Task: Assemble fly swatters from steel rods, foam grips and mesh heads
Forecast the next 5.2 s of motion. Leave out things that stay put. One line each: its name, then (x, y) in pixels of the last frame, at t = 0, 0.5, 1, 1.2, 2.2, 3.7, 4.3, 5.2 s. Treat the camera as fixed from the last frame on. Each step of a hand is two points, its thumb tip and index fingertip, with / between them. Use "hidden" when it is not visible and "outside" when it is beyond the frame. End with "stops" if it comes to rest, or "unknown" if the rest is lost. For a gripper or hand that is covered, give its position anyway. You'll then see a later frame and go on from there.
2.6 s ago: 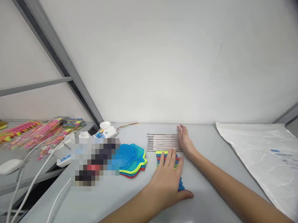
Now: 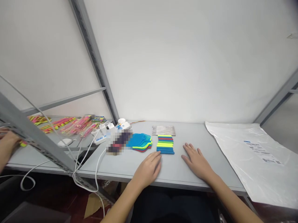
blue mesh swatter head: (139, 139) (139, 139) (139, 139) (139, 140) (180, 162) (188, 161) (192, 140) (192, 140)
telescopic steel rod: (163, 126) (163, 126) (163, 126) (163, 126) (163, 126) (163, 125) (181, 109) (195, 127)
left hand: (159, 165)/(163, 157) (145, 162)/(145, 155) (147, 147)/(143, 139) (146, 146)/(143, 139) (182, 147)/(183, 147) (186, 152)/(185, 145) (180, 147)/(182, 147) (170, 155)/(168, 153)

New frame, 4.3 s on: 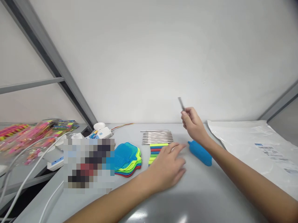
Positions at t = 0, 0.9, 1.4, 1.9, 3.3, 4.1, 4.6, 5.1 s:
telescopic steel rod: (184, 110) (203, 134) (201, 135) (205, 142) (186, 150) (197, 149) (196, 150) (193, 153)
blue foam grip: (164, 176) (167, 178) (178, 177) (181, 167) hidden (186, 164) stops
left hand: (186, 171)/(188, 167) (170, 180)/(167, 176) (185, 180)/(184, 177) (193, 170)/(190, 171) unknown
right hand: (184, 112)/(182, 114) (201, 128)/(203, 140) (199, 131)/(200, 143) (205, 136)/(203, 150) (176, 150)/(182, 164) (193, 129)/(189, 145) (191, 131)/(191, 146) (188, 136)/(189, 150)

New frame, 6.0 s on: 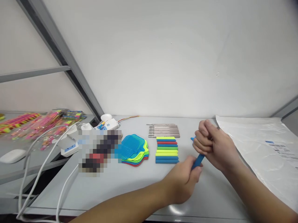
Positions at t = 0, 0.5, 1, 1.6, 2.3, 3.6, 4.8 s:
blue mesh swatter head: (207, 146) (207, 146) (207, 146) (220, 135) (204, 139) (220, 123) (208, 124)
telescopic steel rod: (205, 141) (194, 145) (191, 147) (194, 153) (179, 149) (193, 155) (190, 156)
blue foam grip: (197, 162) (188, 161) (185, 173) (180, 189) (179, 187) (182, 193) (175, 183)
left hand: (199, 167)/(202, 167) (194, 160)/(194, 167) (191, 154)/(194, 164) (194, 158)/(191, 176) (191, 150)/(192, 157) (192, 157)/(201, 168) (189, 152)/(188, 168)
right hand: (208, 120)/(207, 136) (189, 129)/(190, 140) (201, 131)/(200, 129) (211, 136)/(210, 134) (199, 146)/(199, 151) (209, 127)/(206, 132) (201, 132)/(199, 141)

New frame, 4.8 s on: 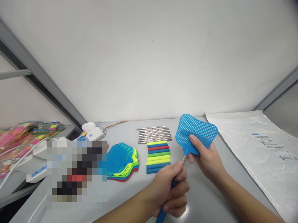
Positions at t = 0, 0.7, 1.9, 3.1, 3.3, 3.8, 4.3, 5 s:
blue mesh swatter head: (196, 133) (195, 133) (198, 121) (212, 108) (220, 107) (228, 102) (248, 88) (255, 81)
telescopic steel rod: (182, 164) (180, 162) (180, 153) (186, 147) (188, 148) (191, 145) (197, 139) (198, 135)
blue foam grip: (167, 201) (163, 202) (160, 191) (156, 207) (155, 208) (153, 206) (149, 207) (143, 202)
left hand: (181, 160)/(181, 180) (180, 156)/(181, 175) (177, 152)/(177, 171) (178, 152)/(180, 171) (179, 155)/(181, 173) (180, 157)/(180, 175) (181, 155)/(180, 172) (176, 152)/(175, 171)
right hand: (191, 136)/(191, 146) (188, 136)/(187, 147) (187, 141)/(181, 144) (191, 132)/(186, 142) (198, 126)/(194, 135) (196, 130)/(188, 137) (199, 128)/(192, 141) (197, 131)/(193, 140)

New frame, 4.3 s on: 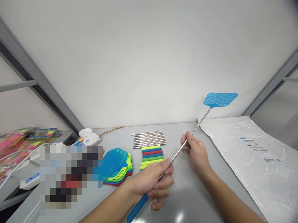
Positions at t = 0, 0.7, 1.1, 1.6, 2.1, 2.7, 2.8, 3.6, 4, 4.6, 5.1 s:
blue mesh swatter head: (220, 99) (225, 94) (224, 95) (243, 87) (285, 82) outside outside hidden outside outside outside
telescopic steel rod: (185, 143) (186, 139) (185, 139) (193, 136) (207, 137) (215, 144) (224, 135) (292, 192) (206, 213) outside (217, 220)
blue foam grip: (139, 206) (134, 201) (133, 202) (133, 202) (135, 197) outside outside outside outside outside outside
left hand: (170, 157)/(169, 173) (166, 155)/(164, 173) (167, 156)/(164, 171) (167, 158)/(163, 175) (169, 165)/(161, 181) (166, 186)/(158, 200) (168, 189)/(161, 205) outside outside outside outside
right hand: (187, 133)/(182, 145) (185, 135)/(182, 144) (180, 138)/(175, 147) (194, 131)/(187, 143) (214, 125)/(208, 138) (215, 139)/(202, 142) (194, 159)/(187, 162) (229, 185)/(217, 189) (206, 211)/(190, 209) outside outside

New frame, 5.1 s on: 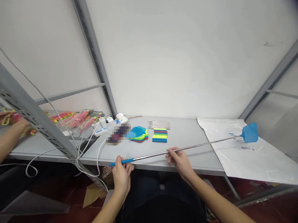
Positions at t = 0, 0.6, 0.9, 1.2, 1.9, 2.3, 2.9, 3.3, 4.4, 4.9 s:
blue mesh swatter head: (250, 133) (260, 126) (253, 138) (254, 134) (234, 142) (212, 138) (207, 141) (195, 135) (184, 111) (163, 112)
telescopic steel rod: (186, 148) (203, 142) (194, 147) (190, 146) (172, 148) (163, 146) (166, 145) (167, 140) (178, 131) (172, 127)
blue foam grip: (122, 162) (147, 156) (135, 154) (129, 155) (115, 153) (116, 151) (132, 148) (142, 144) (174, 146) hidden
left hand: (121, 155)/(124, 165) (142, 149)/(148, 161) (132, 147)/(136, 159) (128, 149)/(134, 159) (116, 145)/(120, 152) (119, 145)/(122, 151) (131, 141)/(138, 148) (141, 138)/(149, 144) (173, 142)/(173, 148) (165, 113)/(168, 116)
right hand: (170, 150)/(167, 152) (182, 143)/(178, 144) (207, 134)/(204, 137) (196, 136)/(188, 137) (192, 136)/(182, 136) (195, 134)/(189, 137) (186, 136)/(176, 136) (175, 133)/(167, 134) (174, 131)/(171, 136) (172, 131)/(171, 137)

